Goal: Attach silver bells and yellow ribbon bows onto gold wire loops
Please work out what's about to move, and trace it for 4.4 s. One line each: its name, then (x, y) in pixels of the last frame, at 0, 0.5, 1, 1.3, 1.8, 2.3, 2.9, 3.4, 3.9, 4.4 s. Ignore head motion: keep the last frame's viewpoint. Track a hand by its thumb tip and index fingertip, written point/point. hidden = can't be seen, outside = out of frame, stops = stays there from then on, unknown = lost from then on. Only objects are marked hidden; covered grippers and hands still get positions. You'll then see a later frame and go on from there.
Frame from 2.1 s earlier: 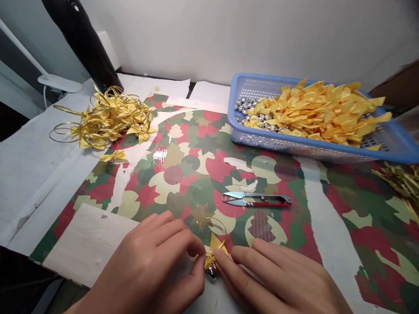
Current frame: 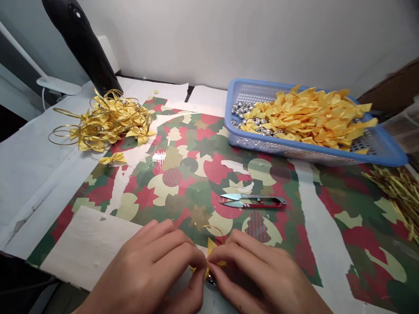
yellow bow ornament with silver bell and gold loop: (211, 258) (212, 257) (213, 254) (212, 254) (215, 252) (214, 253) (218, 252) (218, 255) (216, 258) (213, 262)
black-handled thread snips: (253, 201) (253, 201) (253, 201) (253, 201) (253, 201) (260, 207) (266, 215) (277, 247) (266, 255) (262, 258)
left hand: (189, 254)/(204, 273) (197, 262)/(199, 283) (197, 253)/(203, 286) (196, 255)/(202, 288) (196, 249)/(202, 271) (191, 248)/(203, 264) (208, 244)/(211, 261) (216, 237)/(206, 258) (219, 237)/(205, 258) (218, 236)/(208, 256)
right hand: (222, 260)/(210, 268) (227, 259)/(212, 268) (227, 258)/(214, 271) (227, 259)/(214, 274) (241, 228)/(231, 211) (264, 208)/(257, 206) (266, 220)/(246, 210) (266, 255)/(248, 241) (252, 255)/(234, 246) (248, 263)/(232, 254)

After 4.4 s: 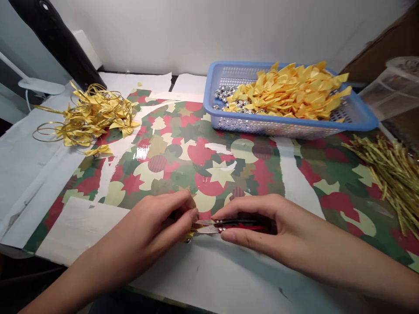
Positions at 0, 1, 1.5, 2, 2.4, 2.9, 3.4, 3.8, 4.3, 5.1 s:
yellow bow ornament with silver bell and gold loop: (191, 235) (190, 234) (190, 236) (190, 236) (190, 237) (190, 238) (192, 233) (177, 234) (177, 234) (167, 232)
black-handled thread snips: (232, 226) (231, 226) (230, 226) (231, 225) (230, 226) (230, 226) (258, 208) (245, 174) (229, 175) (225, 176)
left hand: (195, 212)/(186, 230) (195, 212)/(182, 232) (195, 212)/(181, 232) (194, 213)/(181, 233) (194, 214)/(182, 233) (194, 213)/(181, 232) (191, 211)/(180, 231) (160, 182)/(159, 196) (131, 108)/(133, 123) (151, 229)/(148, 210)
right hand: (220, 230)/(208, 226) (219, 228)/(213, 232) (219, 230)/(212, 232) (219, 229)/(211, 231) (218, 230)/(213, 232) (218, 231)/(212, 233) (245, 213)/(234, 207) (240, 177)/(235, 172) (229, 176)/(223, 173) (228, 177)/(219, 177)

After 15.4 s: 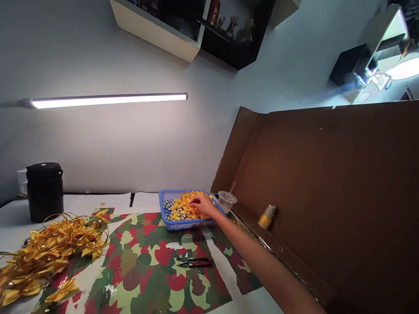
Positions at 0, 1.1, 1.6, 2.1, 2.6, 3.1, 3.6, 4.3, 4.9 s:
yellow ribbon bow: hidden hidden (201, 195) (164, 233) (152, 254) (152, 282) (152, 286) (154, 305) (157, 308)
right hand: (186, 202)/(186, 199) (195, 199)/(195, 195) (197, 191)/(197, 188) (169, 226)/(169, 230) (161, 247)/(159, 247) (152, 265)/(152, 269) (150, 274)/(149, 276) (156, 297)/(163, 296) (167, 302)/(170, 300)

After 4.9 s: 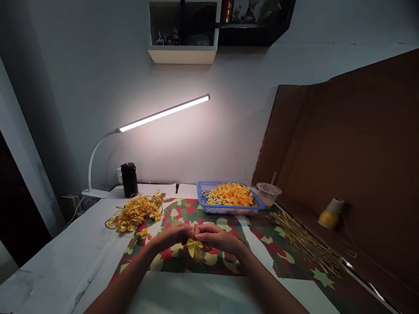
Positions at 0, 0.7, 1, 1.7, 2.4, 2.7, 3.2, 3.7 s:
yellow ribbon bow: (194, 246) (193, 245) (194, 246) (194, 245) (194, 227) (192, 225) (193, 223) (197, 223)
left hand: (198, 231)/(199, 236) (198, 238)/(196, 241) (198, 239)/(194, 241) (196, 240)/(192, 241) (200, 230)/(195, 220) (197, 227)/(192, 218) (195, 224)/(194, 221) (199, 220)/(189, 226)
right hand: (196, 237)/(201, 242) (190, 237)/(192, 243) (189, 238)/(191, 241) (189, 238)/(190, 238) (194, 221)/(196, 229) (195, 219)/(199, 226) (196, 221)/(201, 224) (195, 217)/(196, 220)

